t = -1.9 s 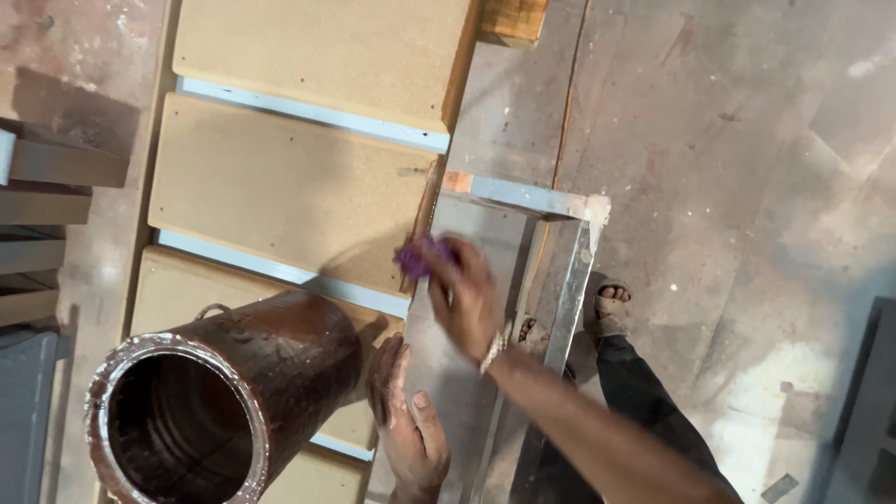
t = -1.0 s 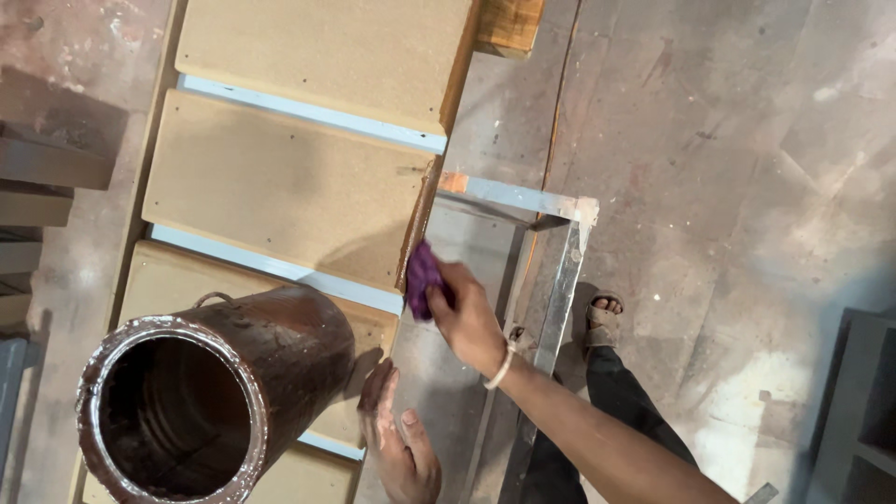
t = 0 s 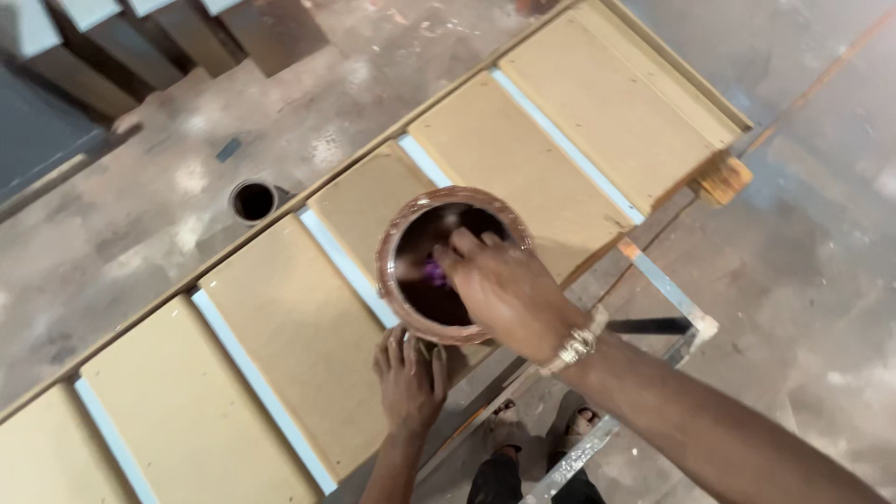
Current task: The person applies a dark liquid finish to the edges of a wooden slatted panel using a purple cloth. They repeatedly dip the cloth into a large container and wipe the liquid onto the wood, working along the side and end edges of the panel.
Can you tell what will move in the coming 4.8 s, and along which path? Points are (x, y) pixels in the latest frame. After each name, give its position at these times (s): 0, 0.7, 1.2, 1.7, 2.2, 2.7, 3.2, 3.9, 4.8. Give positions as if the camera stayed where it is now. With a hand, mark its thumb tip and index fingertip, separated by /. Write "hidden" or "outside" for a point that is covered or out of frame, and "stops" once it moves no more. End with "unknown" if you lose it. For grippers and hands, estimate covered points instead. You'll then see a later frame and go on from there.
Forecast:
purple cloth: (435, 270) (544, 279) (499, 400) (514, 354) (534, 332) (539, 329) (559, 317) (535, 331) (563, 314)
left hand: (438, 352)/(413, 327) (437, 354)/(406, 318) (423, 349)/(398, 313) (420, 350)/(403, 330) (426, 354)/(407, 310) (421, 355)/(403, 311) (451, 370)/(450, 345) stops
right hand: (474, 287)/(450, 252) (564, 272)/(529, 243) (526, 403)/(505, 372) (512, 359)/(525, 340) (520, 342)/(539, 331) (532, 336)/(546, 326) (550, 320)/(565, 312) (533, 341)/(543, 330) (560, 325)/(573, 298)

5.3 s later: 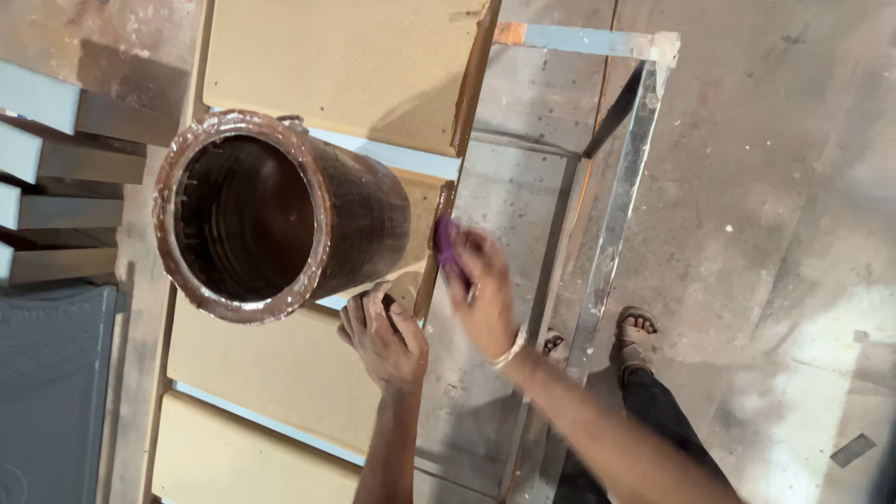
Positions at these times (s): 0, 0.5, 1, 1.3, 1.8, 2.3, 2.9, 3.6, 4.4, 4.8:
purple cloth: (448, 249) (442, 273) (242, 271) (305, 242) (391, 203) (454, 394) (420, 434) (408, 474) (428, 366) (436, 340)
left hand: (396, 303)/(384, 283) (367, 382)/(351, 359) (383, 370)/(349, 344) (384, 365)/(353, 335) (367, 376)/(341, 349) (351, 444)/(333, 416) (356, 441)/(337, 406) stops
right hand: (451, 271)/(450, 230) (448, 301)/(439, 261) (285, 288)/(228, 251) (300, 210)/(303, 200) (398, 188)/(366, 156) (482, 400)/(464, 364) (408, 442)/(413, 422) (404, 480)/(403, 464) (432, 380)/(426, 357) (434, 357)/(433, 331)

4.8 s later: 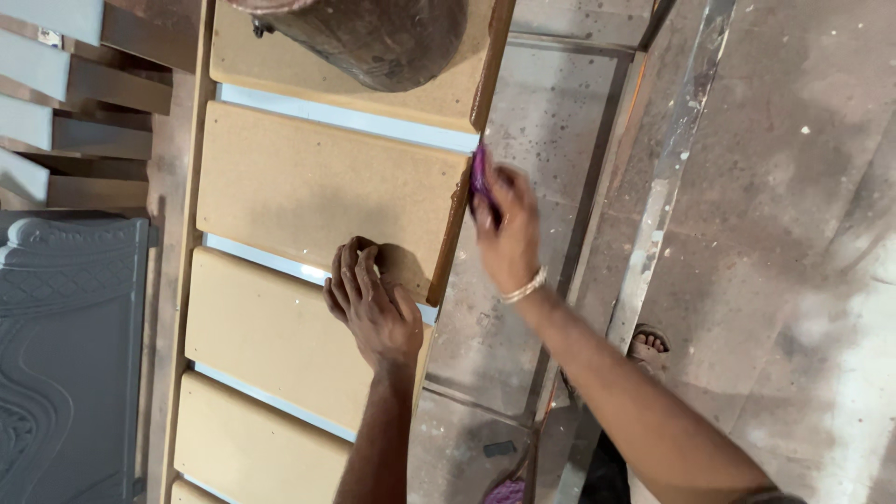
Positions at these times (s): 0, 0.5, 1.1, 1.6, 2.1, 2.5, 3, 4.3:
purple cloth: (482, 179) (469, 226) (470, 298) (456, 397) (425, 425) (429, 407) (408, 468) (461, 398)
left hand: (392, 281)/(370, 246) (395, 279)/(371, 245) (386, 281)/(372, 246) (382, 277)/(366, 243) (327, 400)/(312, 371) (341, 407)/(319, 379) (339, 409)/(319, 379) (354, 340)/(332, 319)
right hand: (478, 205)/(480, 163) (484, 246)/(471, 202) (470, 318)/(474, 281) (461, 404)/(461, 369) (427, 434)/(425, 413) (427, 407)/(429, 387) (407, 463)/(410, 447) (457, 392)/(457, 372)

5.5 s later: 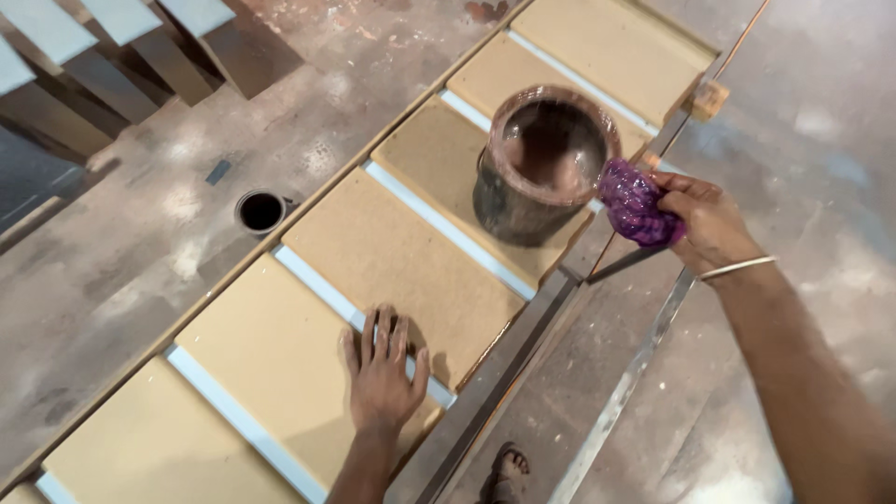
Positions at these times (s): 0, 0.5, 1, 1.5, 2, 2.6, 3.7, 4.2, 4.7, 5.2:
purple cloth: (637, 204) outside outside outside outside outside outside outside outside outside
left hand: (423, 352)/(401, 315) (297, 498)/(289, 462) outside outside outside outside outside outside outside outside
right hand: (660, 201)/(652, 183) outside outside outside outside outside outside outside outside outside

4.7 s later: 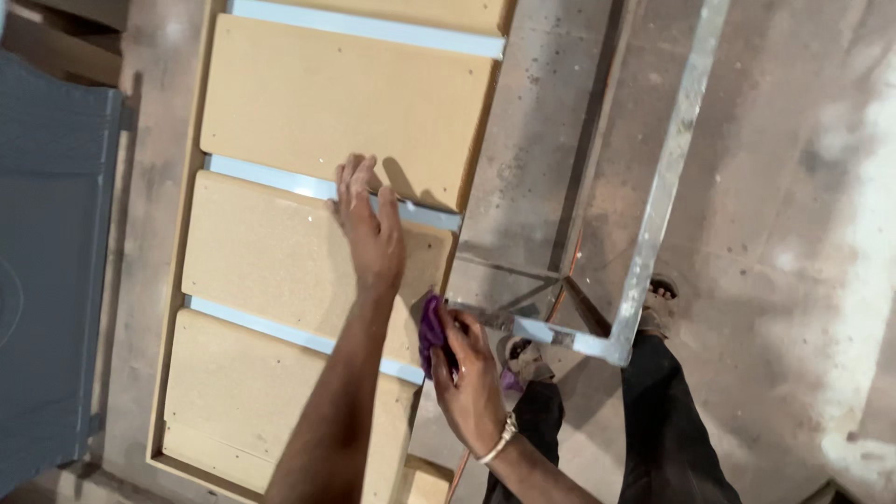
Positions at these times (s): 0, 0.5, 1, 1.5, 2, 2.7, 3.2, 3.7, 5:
purple cloth: (435, 336) (424, 367) (442, 299) (460, 262) (429, 335) (427, 449) (401, 489) outside outside
left hand: (388, 188)/(375, 160) (376, 305)/(363, 262) (375, 300)/(363, 258) (377, 305)/(365, 261) (377, 304)/(363, 259) (363, 382)/(352, 347) (359, 388)/(351, 350) (359, 374)/(352, 339) (366, 370)/(352, 335)
right hand: (442, 345)/(445, 299) (425, 400)/(417, 360) (450, 312)/(453, 276) (463, 266)/(459, 237) (434, 356)/(437, 314) (429, 449)/(425, 415) (406, 494)/(405, 470) outside/(397, 498) outside

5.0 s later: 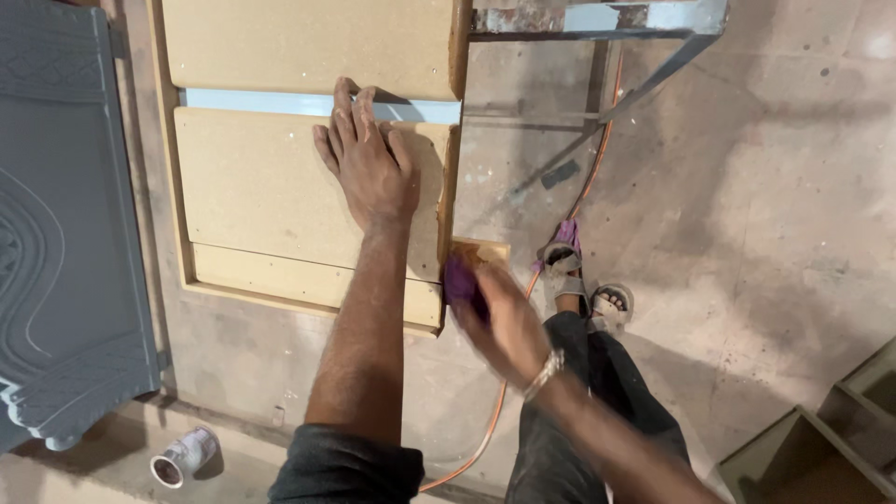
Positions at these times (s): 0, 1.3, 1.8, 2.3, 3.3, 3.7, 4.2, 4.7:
purple cloth: (461, 283) (450, 288) (439, 374) (469, 299) (621, 330) (416, 332) (287, 173) (190, 66)
left hand: (392, 138)/(368, 93) (393, 138)/(371, 92) (391, 135)/(368, 91) (394, 135)/(367, 90) (404, 136)/(373, 98) (341, 209)/(350, 171) (151, 176)/(201, 184) (167, 99)/(185, 96)
right hand: (466, 305)/(467, 283) (450, 311)/(458, 258) (443, 389)/(437, 342) (481, 325)/(457, 305) (644, 331)/(615, 304) (402, 365)/(423, 300) (283, 160)/(296, 155) (186, 36)/(210, 38)

